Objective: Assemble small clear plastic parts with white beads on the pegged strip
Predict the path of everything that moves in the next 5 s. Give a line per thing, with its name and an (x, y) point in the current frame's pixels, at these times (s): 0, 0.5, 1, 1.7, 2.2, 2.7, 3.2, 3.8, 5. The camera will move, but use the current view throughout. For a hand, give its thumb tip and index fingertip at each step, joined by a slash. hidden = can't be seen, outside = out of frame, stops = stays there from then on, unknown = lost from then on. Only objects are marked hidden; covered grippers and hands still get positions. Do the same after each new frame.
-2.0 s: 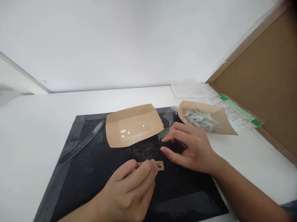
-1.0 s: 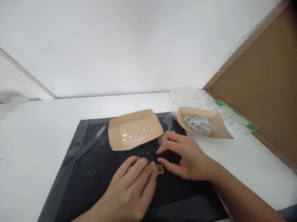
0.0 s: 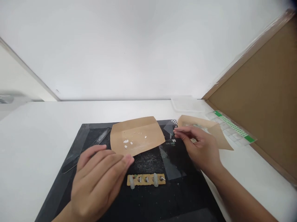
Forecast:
black curved nail file: (97, 142) (97, 142) (97, 142) (97, 142) (97, 142) (97, 142) (97, 142) (97, 142) (90, 132)
small clear plastic nail tip: hidden hidden hidden (160, 176) (148, 180) (146, 172) (140, 163) (153, 144) (151, 142)
left hand: (126, 158)/(130, 164) (100, 137)/(108, 127) (80, 127)/(76, 124) (128, 168)/(139, 163) (138, 176)/(149, 180) (135, 168)/(141, 172) (134, 164)/(139, 166) (93, 144)/(83, 152) (96, 137)/(94, 131)
right hand: (179, 131)/(176, 130) (177, 130)/(170, 133) (177, 135)/(176, 141) (163, 184)/(167, 180) (152, 194)/(151, 164) (147, 185)/(144, 167) (145, 167)/(147, 170) (157, 147)/(158, 148) (154, 146)/(153, 146)

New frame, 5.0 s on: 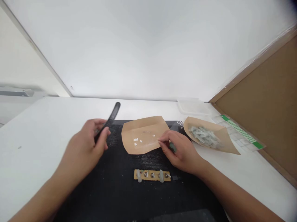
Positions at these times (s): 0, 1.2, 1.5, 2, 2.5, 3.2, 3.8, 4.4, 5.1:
black curved nail file: (106, 125) (144, 143) (147, 150) (144, 147) (144, 147) (142, 146) (144, 144) (143, 143) (140, 141)
small clear plastic nail tip: (159, 140) (156, 144) (153, 143) (146, 150) (145, 148) (143, 149) (149, 137) (143, 147) (151, 141)
left hand: (108, 131)/(106, 126) (141, 151)/(139, 163) (144, 156)/(146, 170) (141, 154)/(133, 170) (140, 153)/(133, 168) (139, 152)/(133, 165) (140, 154)/(134, 168) (139, 153)/(137, 163) (138, 148)/(140, 143)
right hand: (162, 144)/(161, 144) (158, 145)/(158, 148) (156, 144)/(159, 151) (151, 145)/(155, 154) (151, 143)/(155, 154) (151, 144)/(154, 154) (152, 140)/(156, 151) (150, 145)/(154, 156) (151, 142)/(152, 143)

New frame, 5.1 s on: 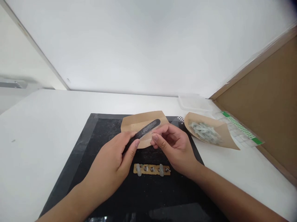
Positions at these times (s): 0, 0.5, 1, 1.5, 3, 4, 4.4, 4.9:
black curved nail file: (141, 134) (139, 141) (143, 140) (145, 138) (147, 138) (112, 127) (111, 131) (111, 131)
small clear plastic nail tip: (152, 135) (151, 134) (149, 136) (152, 131) (150, 137) (153, 140) (148, 148) (146, 155)
left hand: (138, 142)/(140, 138) (139, 144)/(144, 139) (139, 147)/(149, 139) (140, 147)/(151, 137) (141, 149)/(151, 140) (113, 128)/(111, 124) (142, 150)/(146, 151) (146, 152)/(144, 161)
right hand: (152, 135)/(153, 137) (152, 137)/(152, 135) (153, 137)/(154, 145) (154, 135)/(156, 143) (154, 136)/(156, 145) (156, 141)/(162, 149) (153, 151)/(158, 159) (153, 159)/(156, 166)

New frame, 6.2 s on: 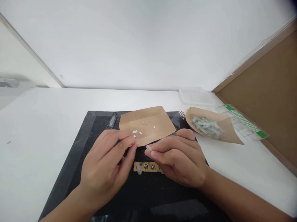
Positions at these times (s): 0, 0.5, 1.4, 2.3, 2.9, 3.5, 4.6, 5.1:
small clear plastic nail tip: (149, 148) (149, 148) (147, 151) (148, 153) (149, 154) (149, 154) (149, 160) (167, 162)
left hand: (131, 146)/(137, 144) (132, 140)/(135, 136) (138, 154)/(149, 153) (143, 154)/(137, 153) (143, 156)/(143, 154) (144, 159)/(150, 159) (149, 154)/(137, 150) (138, 155)/(141, 159)
right hand: (152, 149)/(158, 159) (152, 151)/(157, 158) (156, 156)/(158, 163) (150, 158)/(158, 168) (152, 159)/(157, 168) (154, 164)/(157, 170) (143, 173)/(151, 155) (163, 176)/(172, 161)

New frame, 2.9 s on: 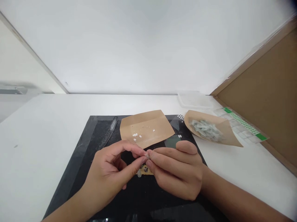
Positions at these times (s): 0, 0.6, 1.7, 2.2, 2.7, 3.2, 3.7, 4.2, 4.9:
small clear plastic nail tip: (148, 156) (148, 156) (148, 162) (165, 164) (174, 167) (170, 170) stops
left hand: (142, 158)/(142, 157) (143, 161)/(149, 161) (147, 156)/(137, 153) (138, 158)/(140, 161) (140, 166)/(148, 168) (143, 165)/(149, 168) (143, 168)/(150, 170) (148, 171)/(155, 173) (147, 171)/(156, 172)
right hand: (150, 161)/(156, 170) (153, 166)/(156, 172) (142, 174)/(150, 157) (162, 177)/(170, 163) (174, 176)/(172, 165) (172, 181)/(168, 167) (172, 181)/(167, 167) (171, 179)/(166, 169) (172, 178)/(173, 169)

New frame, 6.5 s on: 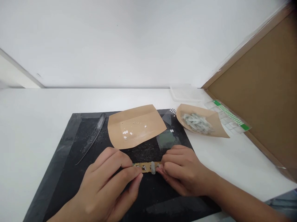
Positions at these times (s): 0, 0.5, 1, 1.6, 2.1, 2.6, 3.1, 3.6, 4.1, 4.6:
small clear plastic nail tip: (161, 166) (162, 166) (162, 167) (162, 169) (162, 170) (162, 169) (163, 171) (162, 172) (162, 172) (162, 169)
left hand: (135, 170)/(141, 173) (135, 172)/(141, 174) (141, 180)/(143, 185) (146, 181)/(150, 172) (144, 179)/(150, 170) (144, 179)/(150, 170) (144, 179)/(152, 170) (145, 176)/(151, 169) (148, 174)/(149, 171) (147, 174)/(146, 168)
right hand: (161, 169)/(173, 177) (164, 174)/(166, 171) (169, 176)/(159, 162) (164, 180)/(161, 166) (164, 187)/(162, 167) (164, 178)/(161, 172) (165, 180)/(161, 168) (164, 186)/(161, 170) (162, 179)/(160, 169) (165, 173)/(163, 161)

